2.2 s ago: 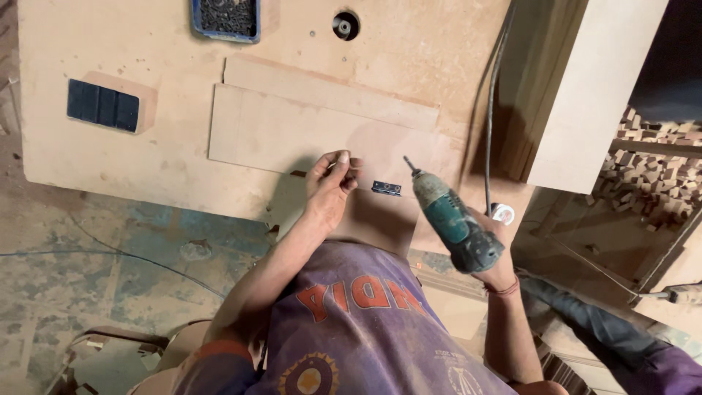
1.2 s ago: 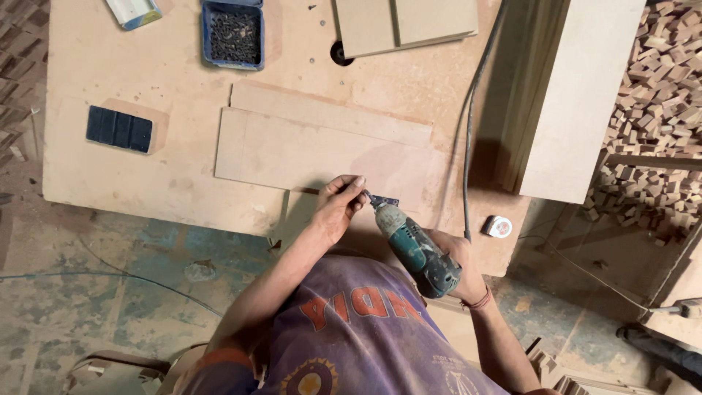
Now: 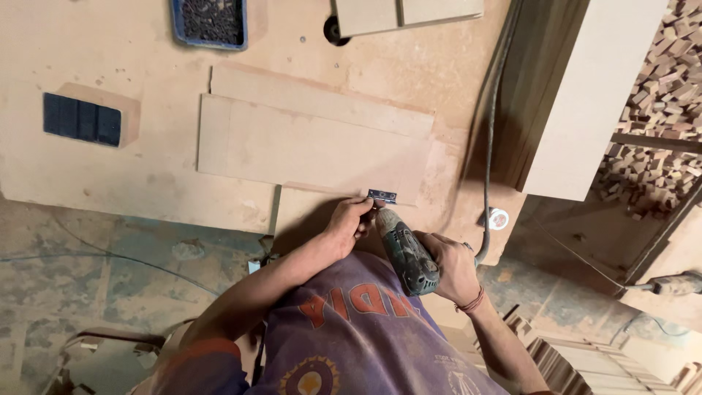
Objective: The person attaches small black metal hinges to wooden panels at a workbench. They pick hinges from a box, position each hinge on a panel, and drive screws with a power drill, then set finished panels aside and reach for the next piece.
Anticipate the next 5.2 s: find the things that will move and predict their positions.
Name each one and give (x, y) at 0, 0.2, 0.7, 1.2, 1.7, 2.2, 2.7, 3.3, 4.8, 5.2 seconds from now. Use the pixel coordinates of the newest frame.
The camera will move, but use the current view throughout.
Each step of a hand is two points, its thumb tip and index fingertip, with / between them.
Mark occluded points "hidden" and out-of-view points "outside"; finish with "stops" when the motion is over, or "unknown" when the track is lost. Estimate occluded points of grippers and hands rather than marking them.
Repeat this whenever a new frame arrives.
teal corded power drill: (407, 252) (407, 253) (408, 249) (406, 247) (411, 257) (409, 252) (438, 206) (421, 111) (416, 118) (416, 118)
plain wooden panel: (324, 216) (324, 216) (324, 216) (324, 216) (324, 216) (324, 216) (324, 216) (350, 222) (228, 209) (242, 203)
left hand: (370, 200)/(380, 207) (376, 205)/(381, 213) (380, 207)/(383, 216) (388, 205)/(393, 233) (386, 205)/(397, 232) (385, 202)/(392, 229) (332, 191)/(336, 192) (293, 186)/(296, 179) (197, 180)/(156, 148) (201, 170)/(175, 143)
right hand: (412, 264)/(411, 235) (414, 264)/(414, 236) (415, 262)/(414, 234) (411, 258)/(418, 236) (432, 281)/(435, 234) (427, 265)/(428, 235) (434, 224)/(445, 188) (417, 136)/(442, 105) (284, 215)/(313, 189) (373, 187)/(411, 174)

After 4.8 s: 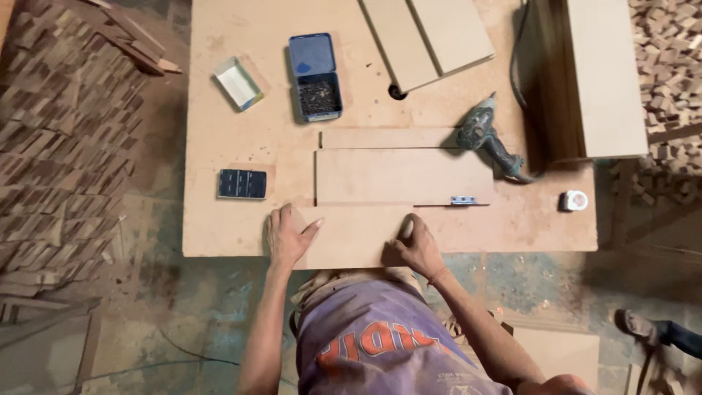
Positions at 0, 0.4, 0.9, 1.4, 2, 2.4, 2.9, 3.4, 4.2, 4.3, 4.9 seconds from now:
small black metal hinge: hidden hidden hidden hidden hidden hidden hidden hidden (289, 176) (337, 187) (370, 194)
plain wooden panel: (351, 236) (366, 231) (375, 233) (383, 234) (339, 230) (344, 216) (349, 210) (337, 199) (353, 206) (377, 212) (377, 212)
left hand: (320, 222)/(290, 203) (323, 213)/(302, 197) (322, 212)/(301, 203) (336, 212)/(314, 200) (300, 201)/(299, 201) (280, 195)/(283, 195) (303, 210)/(300, 204) (280, 185)/(279, 186) (292, 185)/(287, 184) (329, 196)/(325, 192) (363, 199)/(362, 198)
right hand: (392, 240)/(410, 212) (463, 196)/(493, 176) (463, 204)/(472, 198) (494, 158)/(500, 143) (367, 219)/(377, 199) (368, 217)/(380, 194) (370, 218)/(382, 199) (372, 213)/(380, 197) (369, 200)/(373, 188) (359, 200)/(362, 186) (376, 198)/(375, 184)

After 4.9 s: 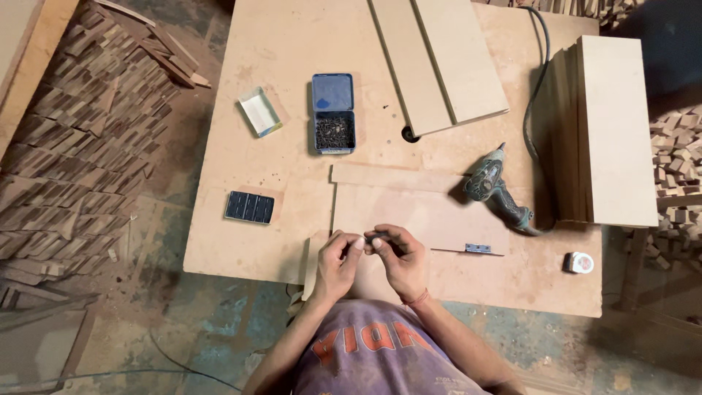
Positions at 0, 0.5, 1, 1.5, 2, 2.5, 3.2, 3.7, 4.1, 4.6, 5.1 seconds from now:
small black metal hinge: (371, 238) (379, 236) (381, 232) (384, 230) (380, 233) (383, 238) (387, 232) (387, 231) (384, 236) (372, 245) (363, 239)
plain wooden panel: (367, 274) (367, 274) (367, 274) (367, 274) (367, 274) (367, 274) (367, 274) (367, 274) (367, 274) (367, 274) (334, 264)
left hand: (363, 243)/(362, 241) (366, 247)/(365, 233) (371, 241)/(370, 229) (374, 237)/(373, 230) (370, 239)/(367, 233) (373, 246)/(368, 237) (372, 243)/(373, 229) (370, 240)/(370, 233) (366, 241)/(366, 240) (362, 241)/(361, 251) (320, 229)/(321, 238)
right hand: (376, 242)/(377, 228) (381, 243)/(382, 227) (380, 241)/(381, 223) (383, 239)/(385, 226) (381, 242)/(381, 228) (386, 243)/(383, 231) (388, 240)/(387, 222) (383, 237)/(382, 219) (382, 242)/(380, 224) (379, 252)/(370, 239) (375, 246)/(365, 240)

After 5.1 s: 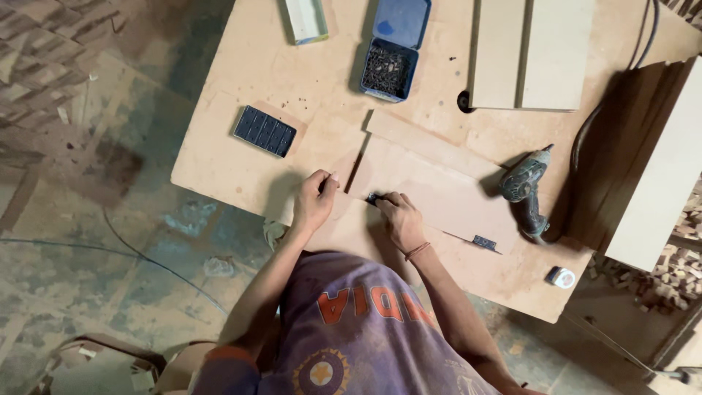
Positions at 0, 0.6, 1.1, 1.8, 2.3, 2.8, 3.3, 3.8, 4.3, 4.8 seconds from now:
teal corded power drill: (525, 183) (525, 183) (525, 183) (525, 183) (525, 183) (525, 183) (525, 183) (524, 182) (520, 173) (490, 185)
plain wooden panel: (349, 225) (356, 230) (359, 236) (355, 235) (371, 235) stops
left hand: (336, 177)/(334, 186) (350, 185)/(346, 187) (368, 200)/(352, 184) (366, 201)/(349, 165) (366, 183)/(351, 159) (335, 159)/(326, 156) (318, 162)/(319, 153) (324, 164)/(317, 162) (337, 167)/(336, 161) (361, 169)/(359, 178)
right hand: (386, 210)/(378, 200) (382, 214)/(380, 209) (384, 218)/(376, 209) (381, 221)/(378, 206) (381, 213)/(379, 205) (382, 217)/(378, 205) (382, 216)/(381, 200) (506, 205)/(549, 190) (503, 193)/(537, 178) (482, 202)/(496, 185)

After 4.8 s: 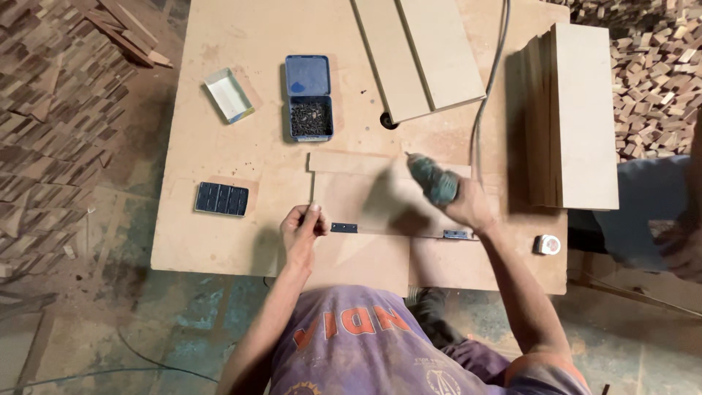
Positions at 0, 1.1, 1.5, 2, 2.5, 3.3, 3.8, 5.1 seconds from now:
teal corded power drill: (434, 181) (401, 252) (402, 253) (387, 258) (391, 258) (401, 259) (399, 260) (394, 258)
small black screw: hidden (356, 202) (359, 208) (351, 214) (348, 208) (362, 216) (360, 221) (356, 232)
left hand: (315, 205)/(317, 214) (353, 194)/(353, 203) (354, 199)/(359, 207) (346, 205)/(356, 211) (346, 224)/(357, 225) (352, 260)/(347, 237) (352, 264)/(349, 239) (347, 253)/(352, 239)
right hand: (434, 198)/(442, 180) (411, 269)/(404, 231) (411, 268)/(404, 233) (398, 265)/(392, 235) (399, 266)/(394, 239) (409, 270)/(404, 244) (404, 275)/(403, 247) (403, 278)/(398, 248)

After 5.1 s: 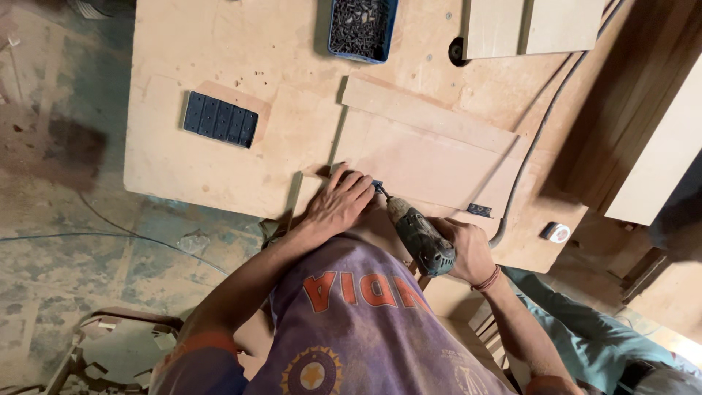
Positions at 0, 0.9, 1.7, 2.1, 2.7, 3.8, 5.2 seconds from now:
teal corded power drill: (420, 236) (416, 231) (412, 225) (422, 230) (441, 227) (432, 226) (421, 234)
small black screw: hidden hidden hidden hidden hidden (362, 24) (379, 163)
left hand: (359, 200)/(370, 186) (371, 210)/(373, 199) (373, 206)/(372, 196) (365, 201)/(371, 182) (360, 30)/(369, 25) (374, 16)/(367, 21) (377, 150)/(383, 166)
right hand: (423, 255)/(424, 220) (425, 250)/(429, 214) (420, 242)/(424, 213) (435, 246)/(428, 209) (442, 241)/(448, 214) (433, 240)/(439, 212) (420, 247)/(426, 215)

